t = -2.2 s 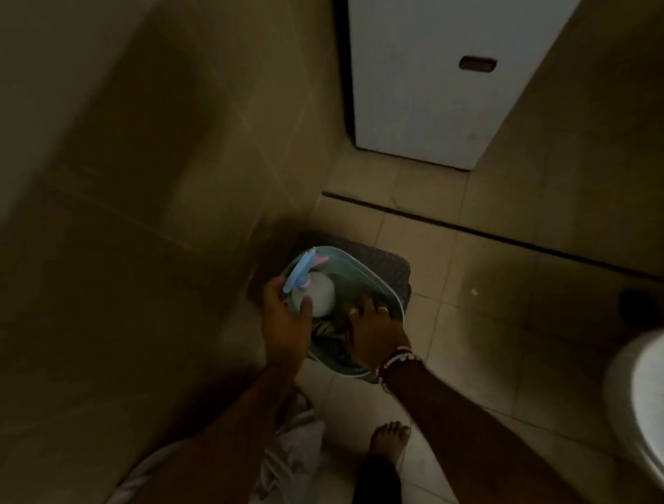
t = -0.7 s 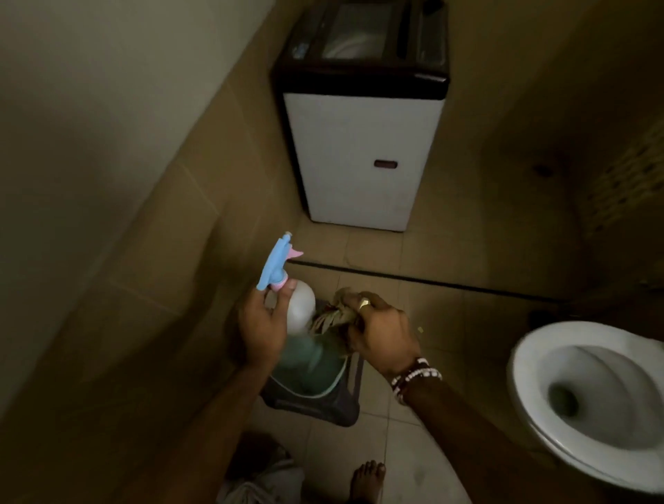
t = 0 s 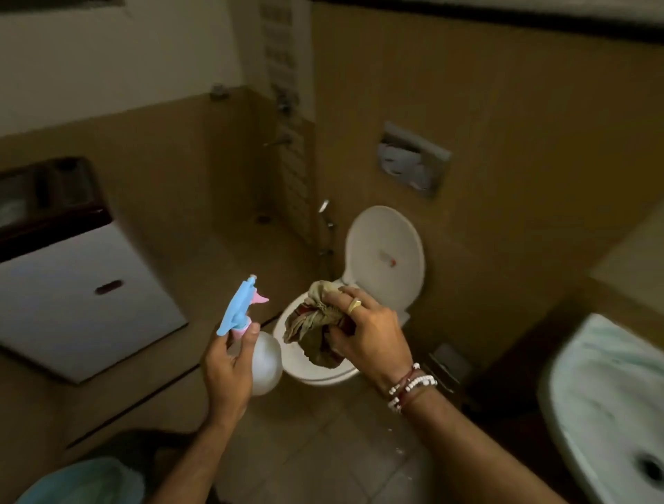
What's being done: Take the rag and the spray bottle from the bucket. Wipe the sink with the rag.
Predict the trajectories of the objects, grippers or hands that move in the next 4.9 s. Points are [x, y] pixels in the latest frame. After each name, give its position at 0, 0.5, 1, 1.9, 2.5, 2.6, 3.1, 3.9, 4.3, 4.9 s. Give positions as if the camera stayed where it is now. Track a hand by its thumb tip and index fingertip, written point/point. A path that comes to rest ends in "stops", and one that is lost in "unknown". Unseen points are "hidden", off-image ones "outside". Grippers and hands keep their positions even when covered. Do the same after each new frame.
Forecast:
spray bottle with blue trigger head: [249, 341] [478, 336] [579, 330] [586, 327] [580, 321] [580, 321] [583, 324] [579, 323] [549, 339] [541, 339]
olive-brown rag with red stripes: [315, 323] [584, 336] outside [649, 369] [630, 341] [598, 335] [625, 343] [631, 339] [586, 336] [566, 345]
left hand: [258, 332]/[252, 320] [490, 329]/[467, 312] [607, 319]/[585, 318] [608, 315]/[614, 296] [601, 314]/[611, 294] [601, 314]/[611, 295] [605, 318]/[611, 297] [599, 316]/[608, 295] [572, 329]/[568, 311] [561, 330]/[564, 309]
right hand: [332, 331]/[323, 292] [597, 348]/[613, 307] outside [639, 368]/outside [615, 352]/[641, 338] [585, 346]/[601, 327] [615, 352]/[630, 338] [612, 346]/[633, 339] [577, 342]/[589, 328] [557, 349]/[567, 333]

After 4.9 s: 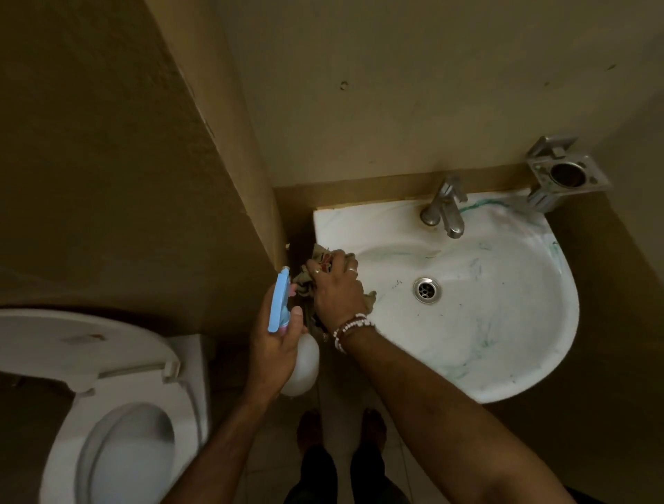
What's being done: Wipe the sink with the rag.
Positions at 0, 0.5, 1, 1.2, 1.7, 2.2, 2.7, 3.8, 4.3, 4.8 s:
spray bottle with blue trigger head: [292, 339] [282, 361] [311, 412] [318, 434] [347, 467] [382, 469] [399, 431] [584, 414] [571, 363] [555, 328]
olive-brown rag with red stripes: [321, 276] [319, 294] [332, 329] [341, 345] [399, 384] [458, 386] [480, 395] [566, 329] [566, 271] [548, 233]
left hand: [299, 306]/[284, 277] [293, 327]/[280, 295] [319, 375]/[304, 342] [330, 395]/[309, 357] [358, 426]/[340, 388] [393, 432]/[376, 391] [418, 401]/[403, 354] [599, 386]/[610, 345] [579, 333]/[586, 299] [553, 306]/[565, 278]
right hand: [318, 288]/[312, 262] [320, 303]/[319, 280] [338, 349]/[330, 321] [351, 366]/[339, 337] [421, 404]/[391, 382] [467, 407]/[449, 379] [450, 393]/[496, 401] [554, 334]/[588, 340] [557, 282]/[585, 275] [546, 241]/[572, 228]

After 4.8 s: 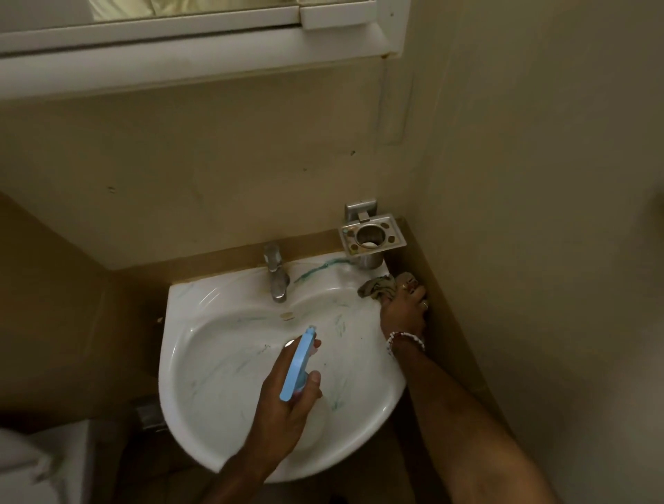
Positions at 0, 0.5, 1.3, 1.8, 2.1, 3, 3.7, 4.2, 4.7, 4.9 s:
spray bottle with blue trigger head: [304, 395] [276, 404] [231, 451] [161, 494] outside [74, 477] [61, 451] [101, 424] [116, 445] [102, 460]
olive-brown rag with red stripes: [388, 287] [382, 268] [387, 371] [327, 428] [256, 435] [221, 361] [206, 397] [269, 359] [231, 368] [207, 356]
left hand: [316, 371]/[311, 343] [291, 377]/[281, 338] [250, 413]/[242, 373] [186, 451]/[180, 403] [140, 461]/[118, 420] [90, 446]/[95, 399] [72, 416]/[83, 374] [110, 393]/[113, 364] [119, 409]/[126, 386] [105, 426]/[107, 396]
right hand: [384, 296]/[410, 281] [378, 281]/[393, 272] [388, 394]/[394, 364] [329, 452]/[345, 438] [252, 447]/[272, 436] [220, 364]/[235, 340] [210, 416]/[213, 382] [271, 363]/[283, 351] [229, 389]/[244, 364] [205, 380]/[215, 353]

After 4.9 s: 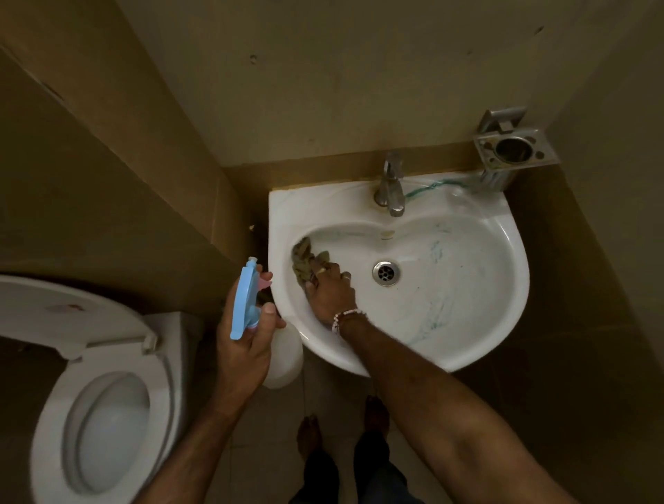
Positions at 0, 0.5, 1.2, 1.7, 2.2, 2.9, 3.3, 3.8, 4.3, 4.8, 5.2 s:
spray bottle with blue trigger head: [266, 331] [313, 320] [325, 300] [362, 287] [366, 304] [336, 275] [317, 272] [292, 281] [282, 286] [259, 291] [267, 303]
olive-brown rag with red stripes: [309, 263] [373, 331] [431, 249] [437, 259] [398, 284] [430, 233] [387, 245] [328, 246] [335, 246] [313, 278] [366, 321]
left hand: [274, 301]/[255, 279] [321, 293]/[307, 272] [345, 270]/[317, 255] [370, 263]/[359, 236] [373, 281]/[366, 254] [350, 258]/[340, 227] [331, 253]/[320, 227] [304, 256]/[295, 240] [298, 258]/[292, 253] [266, 271]/[269, 272] [280, 278]/[279, 285]
right hand: [309, 285]/[314, 262] [383, 336]/[380, 317] [460, 264]/[453, 257] [454, 274]/[456, 273] [421, 299]/[422, 290] [439, 245]/[445, 227] [389, 255]/[401, 240] [324, 261]/[331, 241] [334, 259]/[358, 234] [314, 286]/[320, 267] [370, 332]/[369, 311]

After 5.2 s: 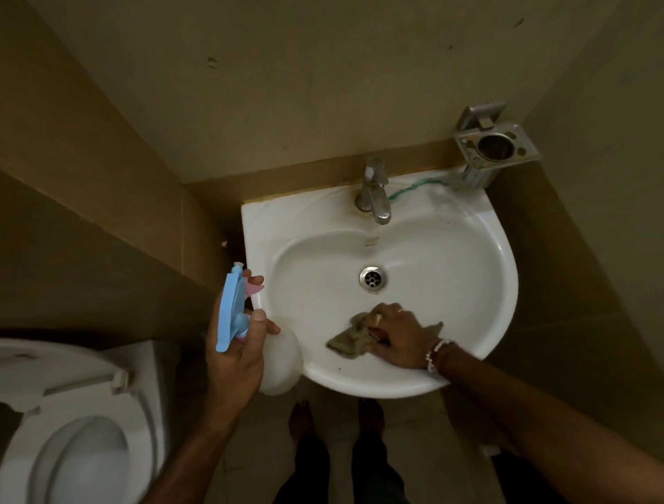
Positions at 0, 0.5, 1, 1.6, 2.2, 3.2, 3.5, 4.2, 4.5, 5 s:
spray bottle with blue trigger head: [255, 339] [245, 336] [236, 336] [220, 338] [218, 341] [258, 378] [281, 362] [309, 313] [329, 306] [332, 295]
olive-brown rag with red stripes: [360, 335] [358, 342] [290, 316] [273, 296] [286, 257] [334, 369] [419, 370] [435, 236] [440, 234] [390, 203]
left hand: [267, 311]/[266, 316] [257, 305]/[251, 307] [236, 311]/[238, 310] [226, 314]/[231, 313] [221, 317]/[221, 309] [262, 350]/[260, 343] [288, 336]/[288, 333] [314, 288]/[319, 291] [334, 280]/[330, 274] [346, 265]/[329, 253]
right hand: [365, 346]/[361, 324] [363, 351]/[358, 330] [288, 329]/[290, 298] [277, 303]/[280, 278] [290, 262]/[298, 248] [336, 400]/[320, 362] [429, 385]/[404, 360] [441, 243]/[434, 235] [438, 238]/[434, 218] [375, 215]/[378, 186]

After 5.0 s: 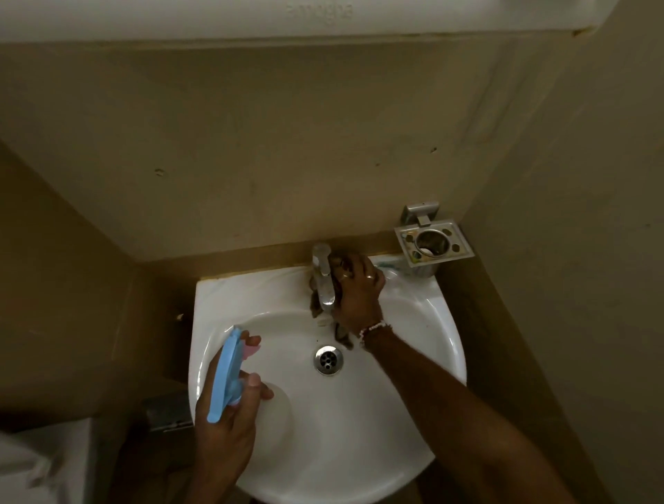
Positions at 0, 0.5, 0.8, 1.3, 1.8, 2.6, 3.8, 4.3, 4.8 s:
spray bottle with blue trigger head: [244, 399] [279, 383] [295, 383] [304, 380] [305, 392] [314, 405] [298, 408] [279, 408] [289, 406]
olive-brown rag with red stripes: [341, 286] [346, 289] [355, 283] [366, 276] [376, 286] [398, 302] [454, 402] [433, 337] [392, 353]
left hand: [260, 367]/[251, 349] [288, 354]/[293, 347] [306, 356]/[303, 349] [311, 360]/[306, 344] [320, 371]/[314, 358] [336, 379]/[324, 364] [315, 382]/[306, 350] [297, 384]/[291, 351] [307, 384]/[299, 349]
right hand: [326, 297]/[330, 269] [342, 281]/[340, 271] [359, 283]/[358, 259] [373, 286]/[379, 259] [386, 278]/[391, 270] [405, 291]/[416, 289] [463, 398]/[483, 377] [434, 358]/[423, 333] [395, 374]/[393, 349]

